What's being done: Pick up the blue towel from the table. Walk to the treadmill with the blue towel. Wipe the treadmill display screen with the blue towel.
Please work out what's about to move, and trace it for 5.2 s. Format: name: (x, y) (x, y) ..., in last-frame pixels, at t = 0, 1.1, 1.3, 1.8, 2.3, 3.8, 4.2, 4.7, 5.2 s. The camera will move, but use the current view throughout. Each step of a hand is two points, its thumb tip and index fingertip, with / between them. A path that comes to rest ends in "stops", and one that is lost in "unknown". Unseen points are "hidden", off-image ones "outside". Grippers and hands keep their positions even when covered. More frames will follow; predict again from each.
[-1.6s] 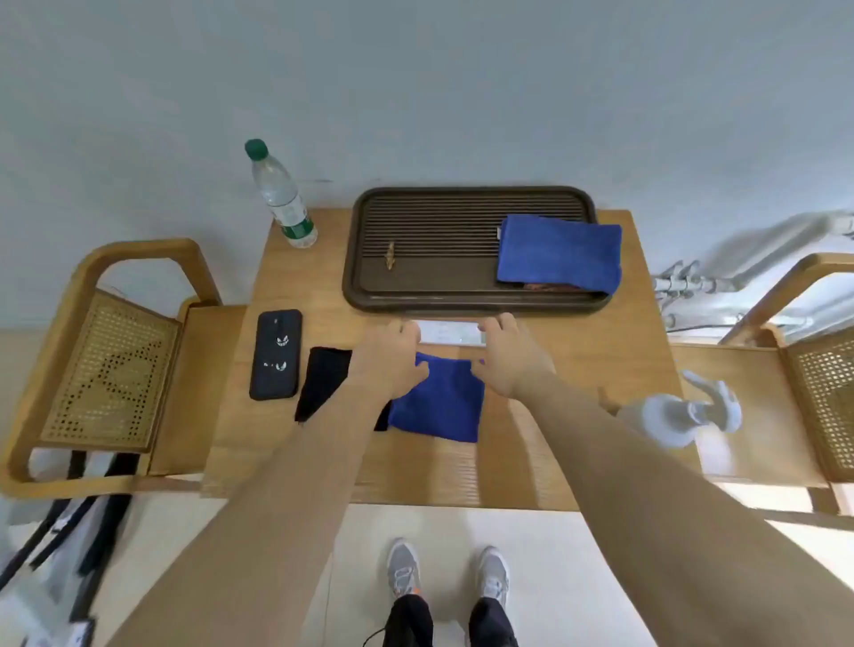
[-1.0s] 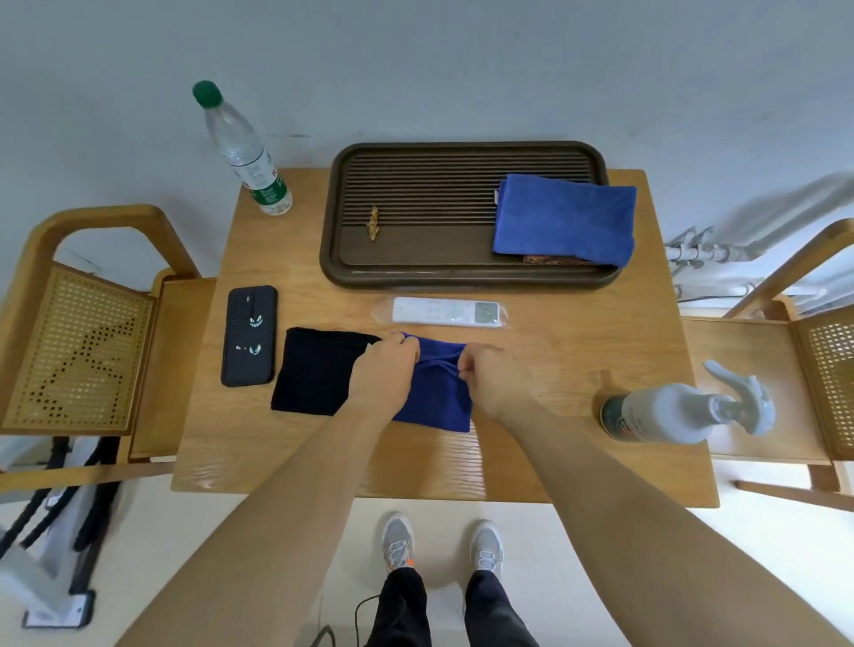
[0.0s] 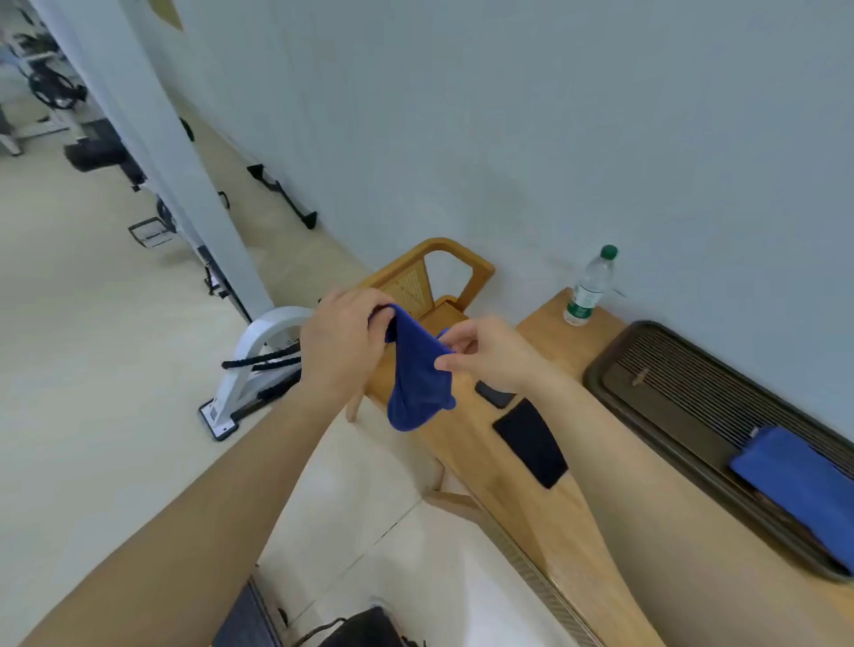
small blue towel: (418, 371) outside outside outside hidden hidden hidden hidden hidden
left hand: (379, 307)/(390, 307) outside outside outside unknown
right hand: (435, 360)/(435, 362) outside outside outside unknown

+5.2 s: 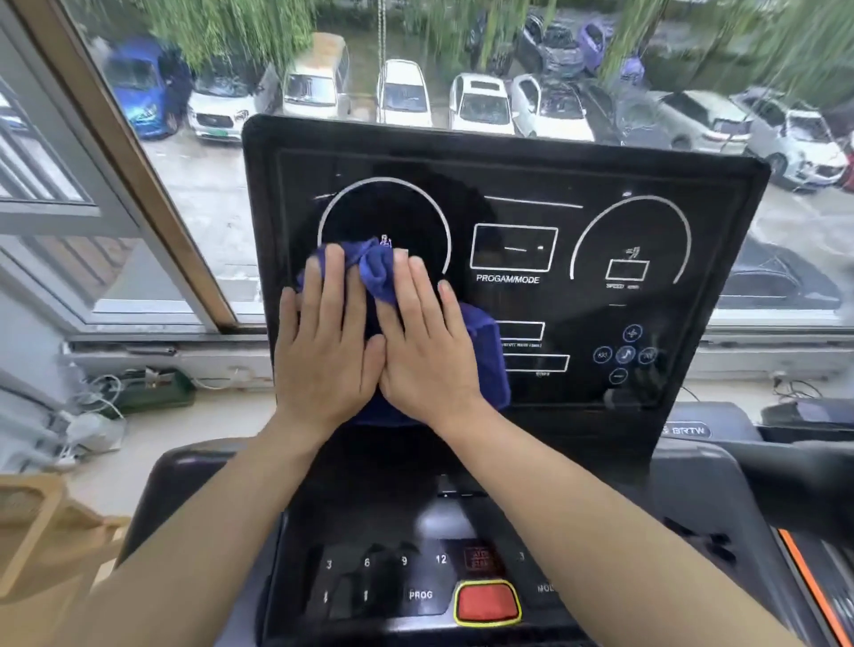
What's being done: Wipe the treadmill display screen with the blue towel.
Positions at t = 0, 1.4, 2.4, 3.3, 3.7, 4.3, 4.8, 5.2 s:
small blue towel: (387, 334) (496, 229) (580, 228) (593, 380) (576, 393) (660, 446) (595, 418) (662, 303)
left hand: (378, 324)/(354, 259) (492, 224)/(463, 145) (580, 225)/(560, 148) (561, 375)/(582, 333) (507, 362)/(521, 330) (625, 398)/(609, 355) (641, 218)/(582, 275) (759, 134)/(674, 111)
right hand: (386, 331)/(383, 271) (502, 223)/(530, 150) (583, 223)/(614, 152) (587, 385)/(613, 333) (654, 368)/(631, 330) (719, 350)/(703, 344) (685, 319)/(681, 370) (730, 261)/(758, 229)

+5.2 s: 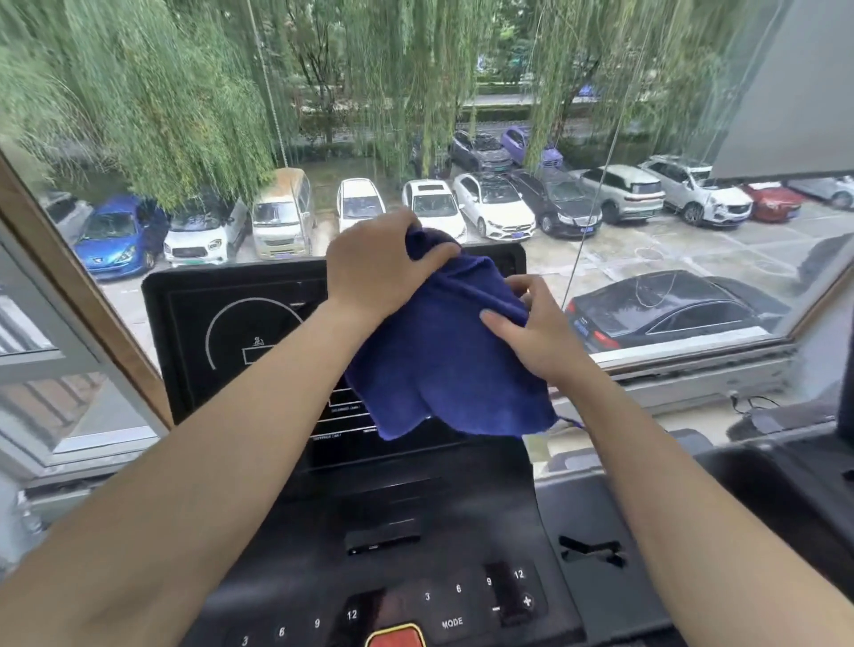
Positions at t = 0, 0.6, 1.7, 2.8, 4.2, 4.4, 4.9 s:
small blue towel: (447, 350) (435, 339) (239, 387) (365, 339) (285, 492) (283, 515) (380, 511)
left hand: (452, 241)/(412, 232) (409, 261)/(416, 264) (200, 387)/(168, 353) (355, 333)/(318, 288) (256, 516)/(230, 480) (259, 528)/(240, 511) (337, 485)/(345, 483)
right hand: (485, 314)/(500, 290) (474, 284)/(483, 264) (210, 373)/(200, 321) (379, 324)/(386, 271) (266, 501)/(258, 452) (293, 510)/(267, 482) (417, 475)/(404, 473)

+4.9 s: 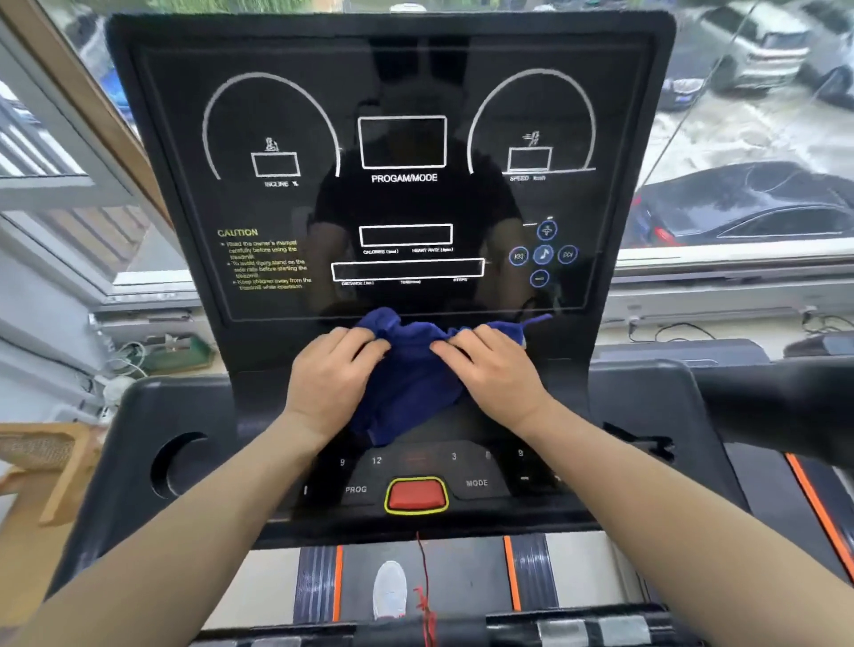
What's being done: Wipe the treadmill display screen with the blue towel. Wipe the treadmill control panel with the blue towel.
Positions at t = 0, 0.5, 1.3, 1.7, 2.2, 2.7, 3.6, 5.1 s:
small blue towel: (414, 374) (473, 377) (456, 375) (487, 360) (303, 414) (270, 425) (304, 490) (457, 441)
left hand: (369, 340)/(377, 340) (444, 340)/(446, 351) (431, 344)/(428, 353) (468, 337)/(469, 330) (277, 450)/(271, 435) (290, 440)/(279, 395) (317, 528)/(331, 477) (488, 458)/(485, 409)
right hand: (459, 343)/(444, 338) (508, 344)/(499, 338) (496, 342)/(481, 337) (526, 334)/(512, 320) (351, 408)/(317, 391) (300, 448)/(295, 390) (328, 547)/(357, 483) (493, 462)/(507, 412)

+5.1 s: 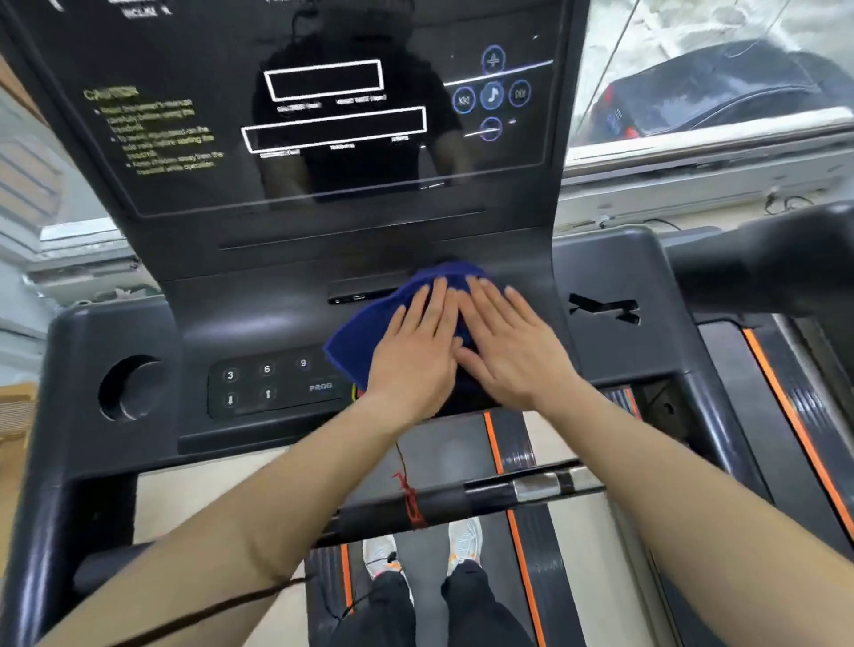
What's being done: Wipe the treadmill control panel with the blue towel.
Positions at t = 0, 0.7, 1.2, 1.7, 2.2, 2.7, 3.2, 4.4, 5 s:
small blue towel: (420, 327) (487, 317) (494, 303) (504, 331) (496, 355) (476, 365) (254, 408) (305, 364) (432, 337)
left hand: (452, 338)/(446, 291) (512, 336)/(517, 285) (515, 319)/(522, 271) (538, 333)/(550, 292) (513, 373)/(521, 326) (493, 399)/(500, 343) (232, 428)/(216, 378) (255, 359)/(227, 315) (451, 303)/(439, 253)
right hand: (458, 342)/(470, 293) (525, 338)/(540, 298) (524, 320)/(539, 280) (537, 342)/(557, 306) (520, 371)/(537, 325) (507, 394)/(523, 344) (227, 426)/(237, 362) (249, 353)/(242, 297) (464, 307)/(471, 259)

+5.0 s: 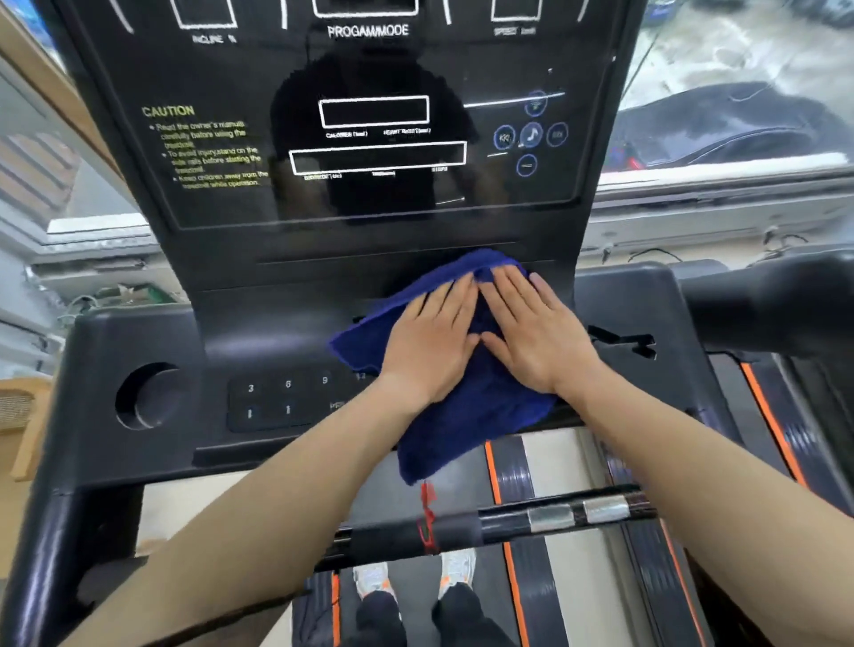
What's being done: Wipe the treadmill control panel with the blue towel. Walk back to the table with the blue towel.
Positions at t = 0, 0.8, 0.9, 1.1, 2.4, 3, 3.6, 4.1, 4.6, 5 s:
small blue towel: (454, 360) (375, 410) (329, 417) (324, 429) outside hidden hidden hidden hidden hidden
left hand: (476, 328)/(466, 278) (361, 430)/(360, 393) (325, 436)/(320, 398) (286, 416)/(281, 379) outside unknown
right hand: (487, 332)/(495, 285) (366, 432)/(382, 375) (324, 452)/(342, 396) (318, 431)/(315, 402) unknown

